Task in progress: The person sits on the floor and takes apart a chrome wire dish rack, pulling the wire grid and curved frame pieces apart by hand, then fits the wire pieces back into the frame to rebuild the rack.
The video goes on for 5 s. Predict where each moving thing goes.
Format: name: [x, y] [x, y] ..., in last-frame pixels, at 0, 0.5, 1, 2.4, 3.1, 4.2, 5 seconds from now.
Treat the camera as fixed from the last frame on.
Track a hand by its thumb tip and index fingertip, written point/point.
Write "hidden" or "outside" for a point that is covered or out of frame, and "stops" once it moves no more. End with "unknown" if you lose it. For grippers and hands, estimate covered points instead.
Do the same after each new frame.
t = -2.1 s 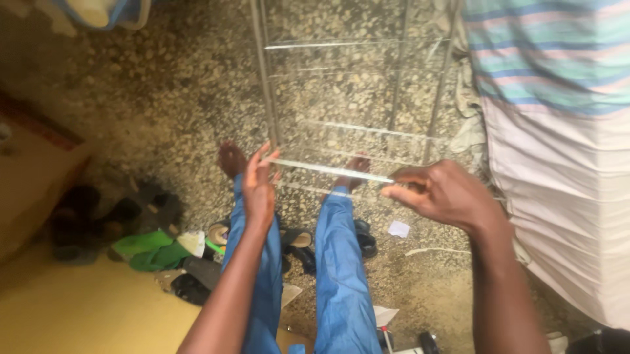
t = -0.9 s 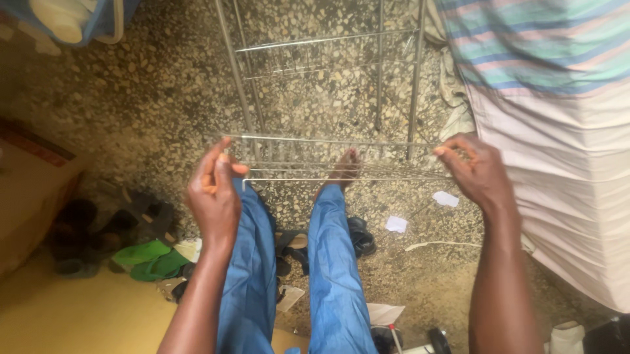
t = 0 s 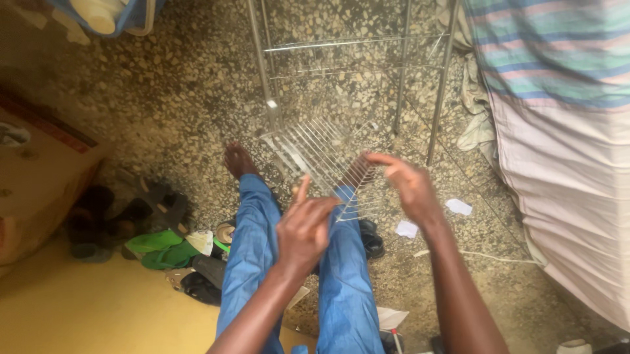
chrome wire grid shelf: [320, 162] [291, 158] [313, 147] [315, 147] [312, 136] [296, 125] [303, 135]
chrome dish rack frame: [356, 57] [356, 57] [356, 57] [356, 57] [356, 57] [342, 64] [342, 67]
left hand: [322, 206]/[337, 202] [279, 185]/[288, 172] [250, 180]/[242, 171] [259, 152]/[252, 133] [259, 153]/[248, 131] [251, 156]/[244, 144] [255, 159]/[245, 146]
right hand: [390, 170]/[374, 163] [341, 217]/[340, 172] [367, 150]/[373, 139] [351, 158]/[362, 132] [333, 124]/[320, 95] [300, 117]/[276, 99] [307, 130]/[280, 108]

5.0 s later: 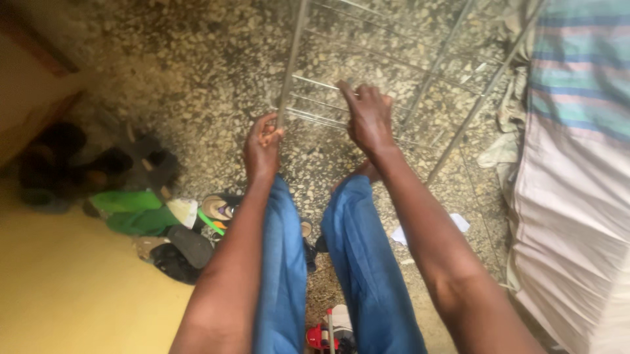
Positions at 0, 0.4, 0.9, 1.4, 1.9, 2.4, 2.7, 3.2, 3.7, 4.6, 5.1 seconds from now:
chrome wire grid shelf: [349, 113] [337, 114] [338, 123] [346, 126] [340, 130] [349, 142] [349, 145] [348, 142] [342, 141] [367, 151] [379, 153]
chrome dish rack frame: [399, 47] [382, 52] [382, 68] [383, 72] [382, 71] [383, 81] [382, 85] [383, 85] [379, 87] [385, 95] [395, 99]
left hand: [283, 130]/[275, 111] [279, 136]/[270, 111] [279, 136]/[273, 114] [278, 135]/[273, 117] [276, 132]/[272, 119] [276, 133]/[273, 123] [276, 136]/[275, 130] [266, 139]/[273, 130] [273, 147]/[273, 137] [322, 173]/[317, 158] [413, 174]/[412, 174]
right hand: [358, 107]/[334, 74] [355, 113]/[335, 83] [360, 124]/[337, 93] [356, 133]/[337, 101] [317, 135]/[311, 94] [333, 142]/[311, 107] [333, 151]/[309, 120] [316, 170]/[319, 146] [296, 136]/[278, 134] [400, 189]/[414, 189] [433, 195]/[432, 182]

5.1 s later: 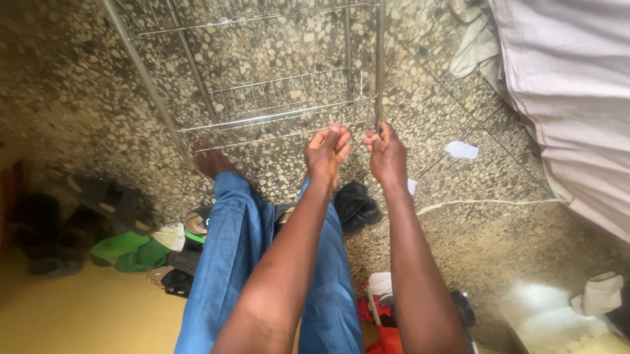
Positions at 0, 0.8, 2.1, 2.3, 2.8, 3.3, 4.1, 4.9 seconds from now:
chrome wire grid shelf: [285, 108] [291, 111] [268, 95] [268, 95] [247, 95] [208, 67] [252, 88] [281, 130]
chrome dish rack frame: [264, 34] [269, 37] outside outside outside outside [278, 57] [286, 121]
left hand: [337, 117]/[342, 117] [341, 120]/[340, 123] [308, 108]/[296, 73] [133, 6]/outside outside outside [136, 173]/[138, 162] [238, 189]/[226, 178]
right hand: [376, 132]/[373, 117] [378, 128]/[380, 111] [388, 49]/[386, 61] outside outside outside [409, 134]/[417, 120] [399, 169]/[407, 138]

